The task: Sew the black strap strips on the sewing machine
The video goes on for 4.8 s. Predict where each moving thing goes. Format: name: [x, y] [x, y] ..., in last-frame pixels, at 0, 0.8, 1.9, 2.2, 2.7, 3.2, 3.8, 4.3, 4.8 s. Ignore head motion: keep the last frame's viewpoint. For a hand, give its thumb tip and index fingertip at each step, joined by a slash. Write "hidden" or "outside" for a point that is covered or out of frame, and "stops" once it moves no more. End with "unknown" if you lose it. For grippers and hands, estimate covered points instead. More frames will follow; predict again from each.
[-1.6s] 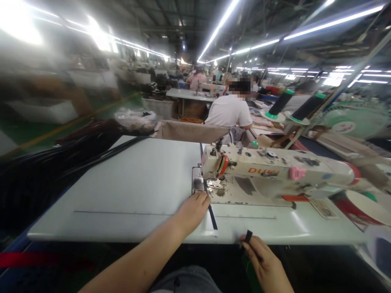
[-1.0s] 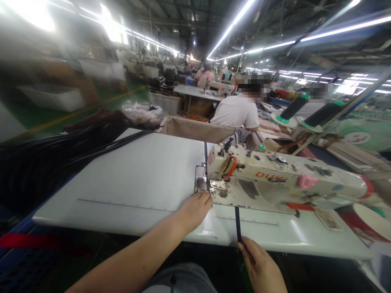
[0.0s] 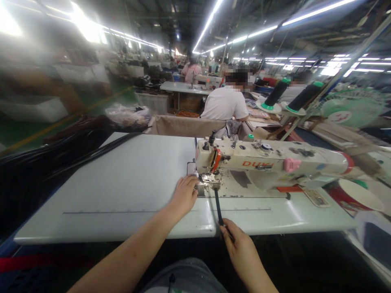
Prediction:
black strap strip: [196, 146] [198, 141] [188, 147] [174, 154] [165, 164] [160, 167] [85, 157] [95, 153] [103, 149]
black strap strip: [219, 210] [202, 192] [202, 188] [201, 186] [201, 185] [200, 181] [198, 172] [199, 170] [199, 177]
small thread snips: [230, 234] [209, 207] [212, 204] [196, 201] [179, 193] [193, 198] hidden hidden hidden
left hand: [194, 189]/[200, 182] [200, 166]/[199, 158] [191, 157]/[190, 162] [180, 170]/[177, 173] [169, 192]/[168, 190] [156, 195]/[156, 192] [28, 192]/[34, 188] unknown
right hand: [223, 227]/[219, 219] [207, 205]/[204, 195] [207, 199]/[206, 195] [193, 196]/[190, 200] [180, 185]/[177, 197] [195, 199]/[195, 193] [204, 205]/[203, 192] stops

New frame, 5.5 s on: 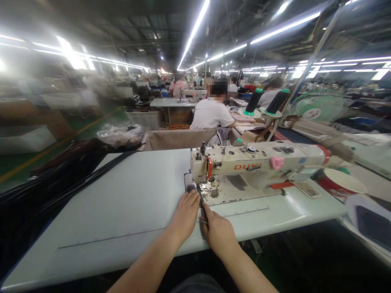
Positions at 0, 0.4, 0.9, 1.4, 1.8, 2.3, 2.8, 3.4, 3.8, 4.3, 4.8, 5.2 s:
black strap strip: [200, 196] [201, 197] [201, 197] [201, 198] [200, 198] [197, 187] [196, 185] [189, 160] [183, 162] [176, 167] [177, 177] [178, 187]
small thread snips: [205, 221] [205, 220] [208, 220] [212, 215] [214, 217] [214, 216] [214, 218] [215, 219] [215, 219] [215, 219] [216, 217] [229, 227]
left hand: [195, 207]/[202, 197] [199, 208]/[202, 196] [199, 207]/[203, 195] [199, 207]/[202, 196] [200, 207]/[200, 196] [197, 201]/[200, 192] [193, 195]/[198, 191] [196, 180]/[200, 177] [193, 186]/[194, 185] [191, 189]/[194, 188] [199, 199]/[199, 197] [200, 205]/[200, 198]
right hand: [206, 219]/[203, 204] [206, 217]/[204, 204] [209, 218]/[203, 205] [209, 213]/[204, 207] [209, 214]/[204, 210] [209, 214]/[204, 212] [209, 215]/[205, 214] [210, 216]/[206, 216] [210, 216]/[206, 217] [211, 217]/[206, 216] [211, 214]/[207, 216] [220, 221]/[216, 224]

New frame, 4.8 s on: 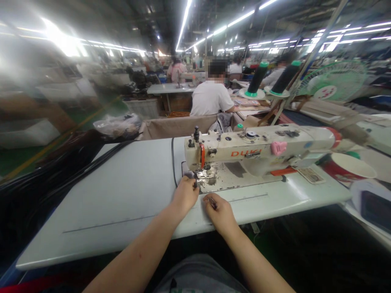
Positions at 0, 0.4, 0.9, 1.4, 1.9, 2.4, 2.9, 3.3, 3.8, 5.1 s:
black strap strip: [173, 165] [175, 175] [193, 213] [194, 208] [194, 208] [196, 209] [197, 209] [197, 212] [198, 214] [200, 199]
black strap strip: hidden hidden hidden hidden hidden hidden outside [370, 290] [356, 284] [380, 284]
small thread snips: [213, 203] [225, 212] [328, 254] outside outside outside outside [301, 274] [294, 266] [337, 269]
left hand: [196, 186]/[197, 184] [198, 191]/[198, 185] [200, 202]/[194, 189] [197, 200]/[196, 190] [194, 198]/[198, 192] [202, 201]/[200, 193] [202, 201]/[202, 190] [201, 200]/[200, 194] [199, 201]/[200, 194] [195, 198]/[199, 192]
right hand: [207, 200]/[204, 202] [215, 207]/[212, 209] [323, 238]/[307, 239] outside outside outside outside [295, 256]/[295, 265] [282, 251]/[286, 259] [319, 245]/[306, 244]

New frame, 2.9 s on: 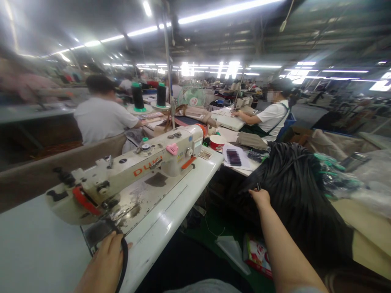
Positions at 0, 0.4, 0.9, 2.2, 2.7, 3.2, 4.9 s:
black strap strip: [125, 256] [126, 260] [131, 259] [127, 240] [114, 225] [76, 195] hidden
black strap strip: [257, 183] [243, 198] [239, 200] [241, 193] [210, 194] [198, 175] [119, 230]
small thread snips: [257, 188] [224, 220] [220, 218] [231, 201] [217, 193] [205, 201] [134, 238]
left hand: [129, 240]/[124, 228] [127, 241]/[125, 235] [125, 245]/[125, 235] [118, 246]/[124, 233] [120, 242]/[125, 230] [113, 245]/[123, 229] unknown
right hand: [249, 186]/[251, 187] [218, 212]/[220, 217] [212, 215]/[215, 218] [221, 194]/[219, 199] [207, 192]/[208, 196] [192, 199]/[193, 201] [129, 242]/[123, 233]

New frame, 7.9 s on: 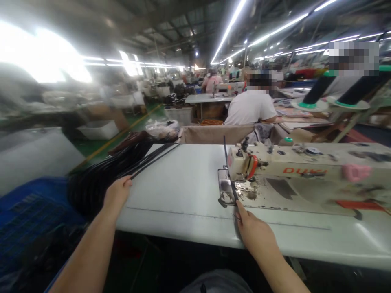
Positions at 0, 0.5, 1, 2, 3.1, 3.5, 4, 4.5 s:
black strap strip: [232, 181] [230, 176] [230, 179] [236, 198] [236, 197] [234, 190] [232, 186] [230, 181]
small thread snips: hidden hidden hidden [237, 223] [242, 218] [247, 221] stops
right hand: [240, 215]/[237, 202] [238, 212]/[236, 200] [239, 213]/[237, 201] [239, 219]/[239, 203] [241, 216]/[240, 204] [246, 218]/[241, 208] [247, 219]/[240, 212] [246, 221]/[240, 214]

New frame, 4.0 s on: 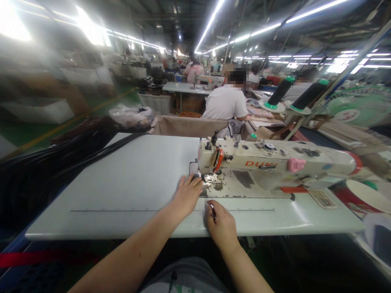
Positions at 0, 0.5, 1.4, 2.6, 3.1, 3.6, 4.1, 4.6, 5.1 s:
black strap strip: [202, 177] [201, 174] [192, 149] [183, 162] [183, 165] [200, 211] [201, 216] [200, 212] [200, 211]
small thread snips: [213, 211] [212, 212] [209, 214] [208, 218] [221, 220] [314, 266] outside outside outside
left hand: [199, 189]/[205, 183] [198, 183]/[202, 180] [201, 172]/[206, 168] [200, 189]/[201, 184] [199, 198]/[201, 186] [204, 208]/[201, 193] [206, 211]/[204, 196] [203, 205]/[204, 197] [202, 203]/[203, 195]
right hand: [212, 209]/[207, 202] [211, 210]/[207, 205] [210, 212]/[206, 207] [210, 212]/[206, 207] [214, 214]/[209, 213] [315, 253]/[295, 252] outside outside [289, 291]/outside

